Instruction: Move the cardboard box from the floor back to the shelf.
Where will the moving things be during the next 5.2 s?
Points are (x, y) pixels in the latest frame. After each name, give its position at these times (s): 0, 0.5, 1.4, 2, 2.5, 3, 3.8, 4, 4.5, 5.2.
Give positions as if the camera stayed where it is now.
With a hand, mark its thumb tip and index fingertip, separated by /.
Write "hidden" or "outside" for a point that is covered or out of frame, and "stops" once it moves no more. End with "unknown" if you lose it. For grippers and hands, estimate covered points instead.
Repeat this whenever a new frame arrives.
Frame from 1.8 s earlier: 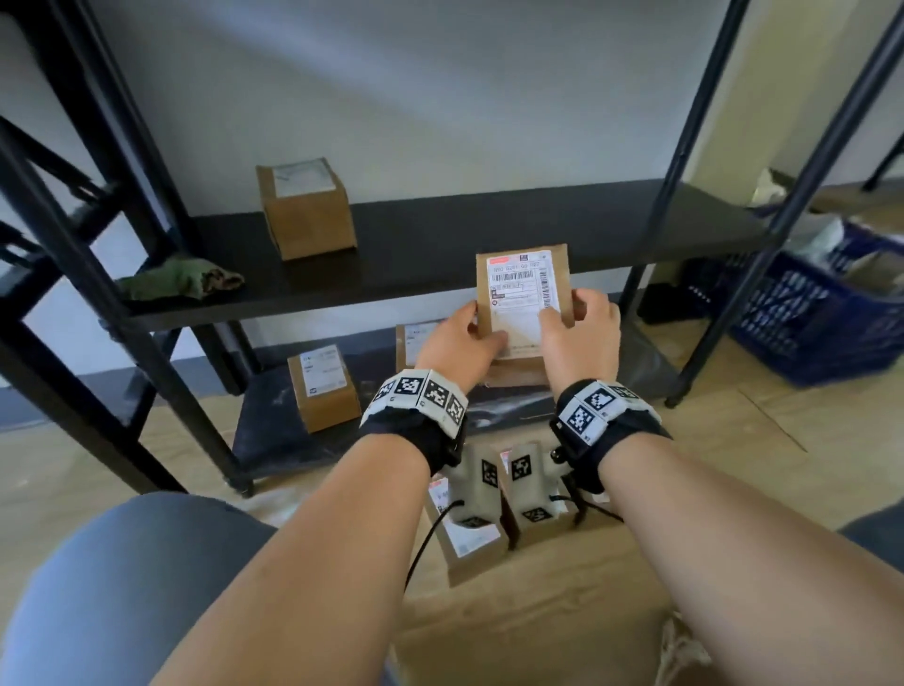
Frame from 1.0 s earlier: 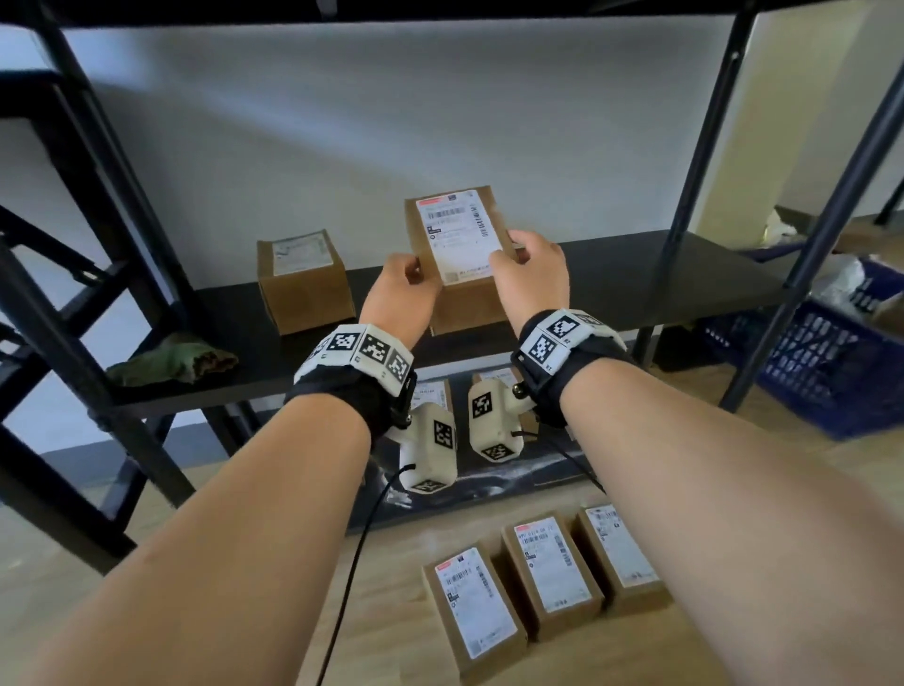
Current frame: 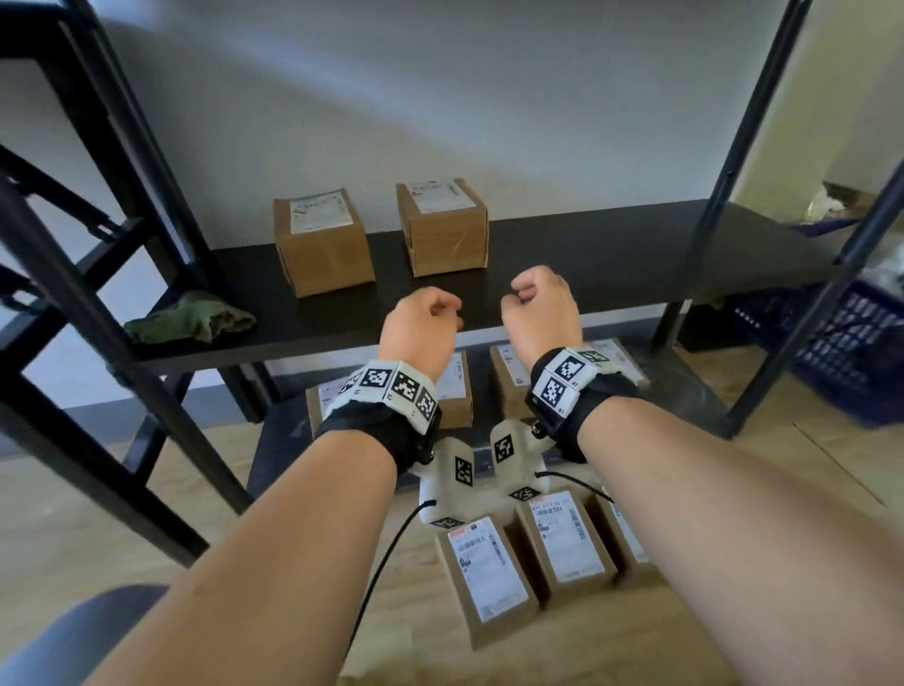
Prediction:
small cardboard box with red-marked label: (487, 574) (487, 574) (496, 515) (700, 386) (657, 199) (557, 212) (550, 216) stops
small cardboard box with red-marked label: (565, 542) (565, 542) (565, 542) (565, 542) (565, 542) (565, 542) (565, 542) (565, 542) (556, 532) (605, 499)
left hand: (444, 302)/(460, 296) (459, 502)/(452, 484) (473, 534)/(465, 514) (657, 417)/(661, 368) (649, 247)/(644, 190) (557, 224)/(541, 198) (618, 361)/(612, 340) (589, 447)/(576, 426) (561, 550)/(555, 554) (591, 507)/(580, 494)
right hand: (512, 292)/(512, 278) (519, 501)/(520, 475) (517, 552)/(531, 532) (710, 430)/(737, 424) (693, 230)/(707, 219) (592, 210)/(595, 201) (665, 370)/(669, 352) (642, 453)/(647, 430) (598, 561)/(602, 542) (633, 532)/(639, 520)

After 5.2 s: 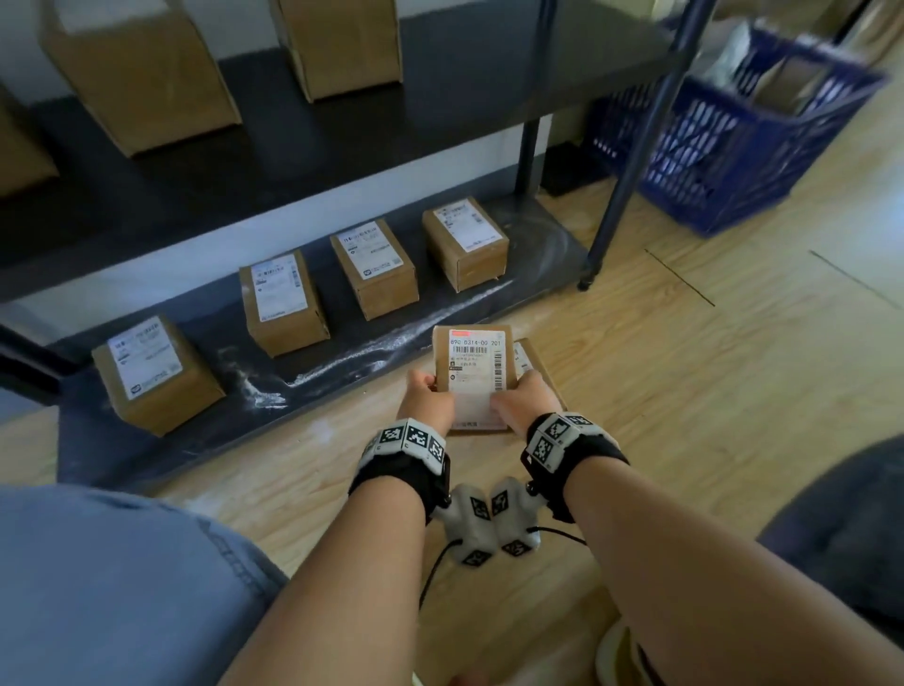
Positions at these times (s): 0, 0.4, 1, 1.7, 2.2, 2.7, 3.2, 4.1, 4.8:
small cardboard box with red-marked label: (473, 376) (592, 212) outside outside (462, 2) stops
small cardboard box with white label: (528, 362) (528, 362) (528, 362) (528, 362) (528, 362) (528, 362) (514, 378) (673, 104) outside
left hand: (452, 392)/(440, 382) (549, 231)/(553, 197) outside outside (520, 71)/(517, 44) (507, 344)/(490, 333) (510, 403)/(504, 417) (629, 174)/(634, 118) outside
right hand: (497, 404)/(503, 389) (617, 246)/(629, 241) outside outside (592, 106)/(605, 80) (559, 338)/(564, 314) (536, 402)/(544, 393) (688, 158)/(716, 142) outside

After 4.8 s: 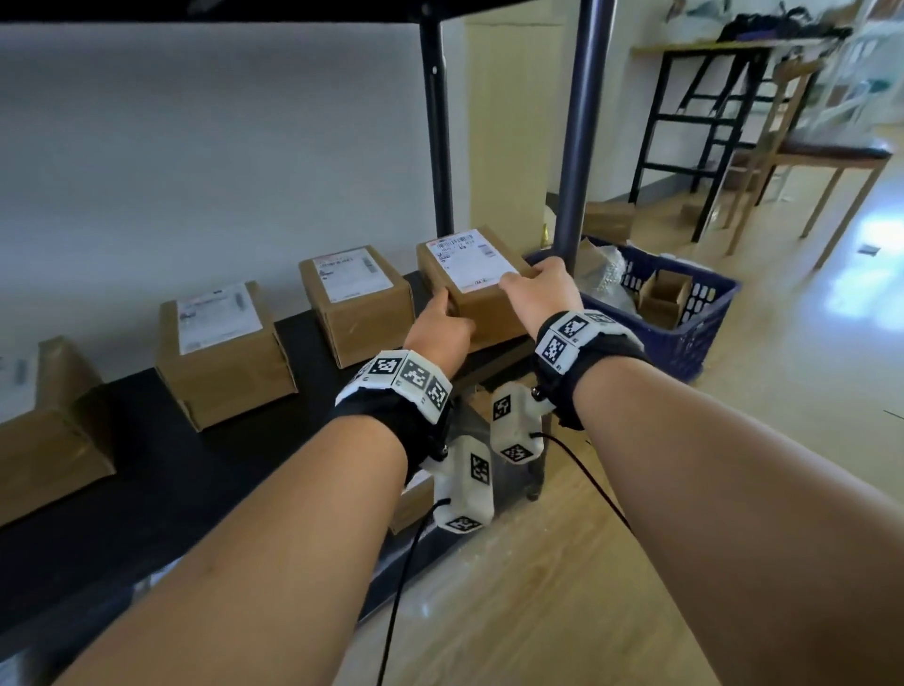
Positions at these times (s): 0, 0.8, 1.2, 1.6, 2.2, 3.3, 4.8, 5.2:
small cardboard box with white label: (477, 281) (451, 262) (451, 275) (451, 275) hidden hidden hidden hidden
small cardboard box with white label: (412, 495) (412, 495) (412, 495) (412, 495) (397, 472) (448, 634) outside outside
small cardboard box with blue-marked label: (298, 538) (298, 538) (298, 538) (298, 538) (298, 538) (298, 538) (283, 530) (277, 559)
left hand: (478, 331)/(471, 286) (453, 308)/(439, 281) (468, 400)/(461, 376) (413, 545)/(425, 550) (391, 507)/(376, 502) (429, 675)/outside (284, 559)/(282, 551) (262, 586)/(264, 581)
right hand: (509, 276)/(536, 266) (493, 283)/(497, 258) (525, 342)/(521, 337) (488, 493)/(485, 480) (426, 480)/(434, 459) (477, 654)/(481, 643) (326, 540)/(332, 517) (318, 544)/(323, 538)

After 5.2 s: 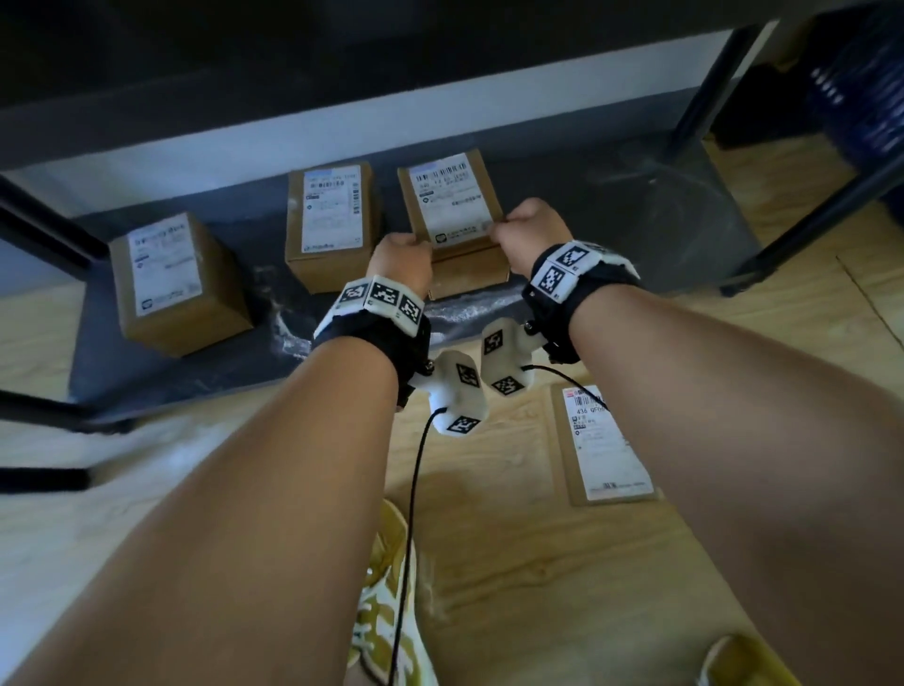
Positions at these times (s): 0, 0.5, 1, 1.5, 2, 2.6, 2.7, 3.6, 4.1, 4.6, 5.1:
small cardboard box with blue-marked label: (453, 219) (471, 333) (469, 451) (457, 473) (442, 472) stops
small cardboard box with blue-marked label: (332, 223) (332, 223) (332, 223) (332, 223) (332, 223) (334, 225) (336, 223) (320, 399) (338, 480) (324, 496) (324, 496)
left hand: (424, 249)/(421, 248) (449, 383)/(438, 347) (445, 490)/(451, 468) (422, 495)/(410, 462) (304, 358)/(304, 335) (296, 261)/(287, 254) (309, 258)/(312, 258) (288, 447)/(283, 454) (301, 520)/(299, 515) (181, 418)/(184, 407) (127, 329)/(134, 324)
right hand: (493, 228)/(500, 225) (506, 367)/(510, 347) (506, 472)/(515, 473) (494, 468)/(511, 448) (397, 334)/(404, 308) (359, 245)/(377, 252) (358, 233)/(374, 262) (342, 427)/(364, 411) (373, 504)/(388, 487) (300, 393)/(308, 373) (211, 310)/(227, 274)

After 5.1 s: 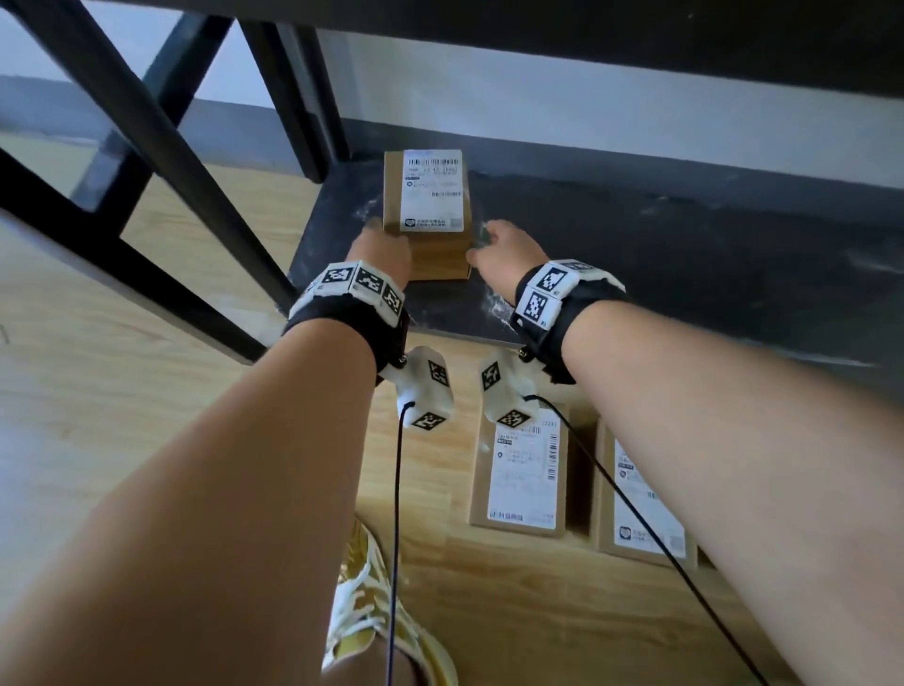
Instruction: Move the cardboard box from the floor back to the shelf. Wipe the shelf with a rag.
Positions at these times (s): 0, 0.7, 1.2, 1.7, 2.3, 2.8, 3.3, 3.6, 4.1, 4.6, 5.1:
small cardboard box with blue-marked label: (428, 211) (435, 249) (398, 389) (392, 444) stops
green rag: outside outside outside outside outside outside outside outside (548, 108) (775, 308) (802, 328)
left hand: (394, 240)/(389, 236) (399, 265)/(378, 268) (350, 430)/(349, 399) (343, 449)/(331, 447) (270, 304)/(249, 254) outside outside outside (323, 265)/(313, 166) (717, 351)/(707, 287) (770, 366)/(753, 322)
right hand: (471, 251)/(485, 221) (457, 265)/(467, 260) (426, 428)/(438, 406) (426, 461)/(428, 463) (461, 330)/(429, 302) outside outside outside (700, 136)/(639, 100) outside/(862, 312) outside/(868, 327)

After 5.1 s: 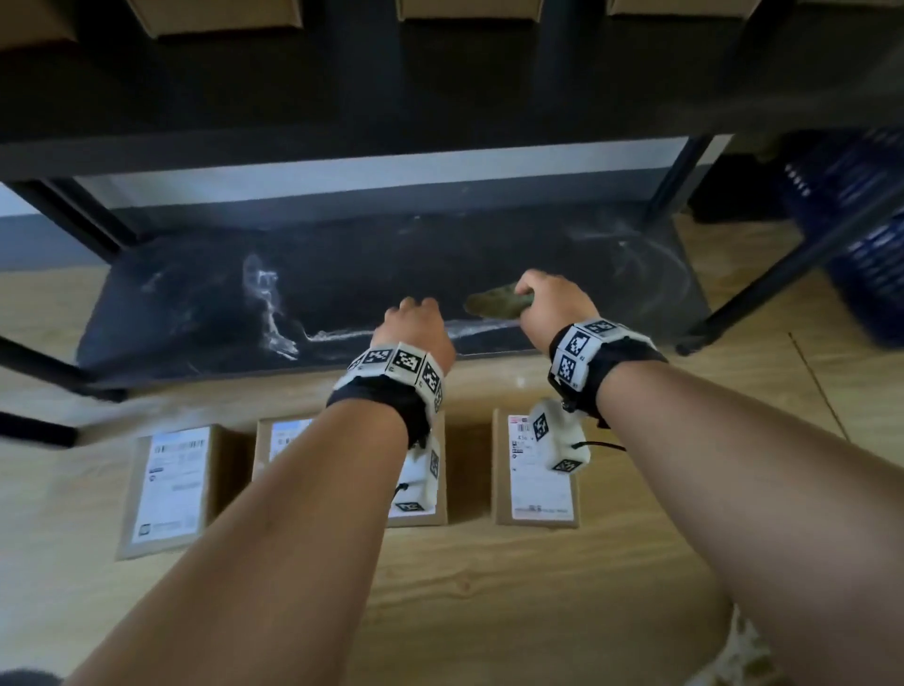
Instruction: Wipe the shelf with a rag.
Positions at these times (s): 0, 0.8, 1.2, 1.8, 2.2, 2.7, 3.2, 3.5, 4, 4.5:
green rag: (497, 301) (650, 320) (657, 274) (643, 309) (676, 265) (661, 241) (615, 262) (662, 224) (589, 232) (562, 227)
left hand: (433, 340)/(430, 308) (585, 339)/(577, 311) (584, 313)/(578, 285) (563, 322)/(564, 298) (566, 315)/(564, 297) (565, 298)/(566, 271) (562, 287)/(562, 261) (562, 282)/(564, 252) (551, 277)/(550, 247) (532, 271)/(531, 244)
right hand: (539, 310)/(517, 291) (688, 330)/(674, 315) (689, 298)/(678, 267) (668, 322)/(657, 301) (670, 286)/(677, 264) (679, 261)/(676, 240) (632, 265)/(616, 259) (658, 253)/(662, 224) (620, 231)/(605, 224) (568, 233)/(565, 233)

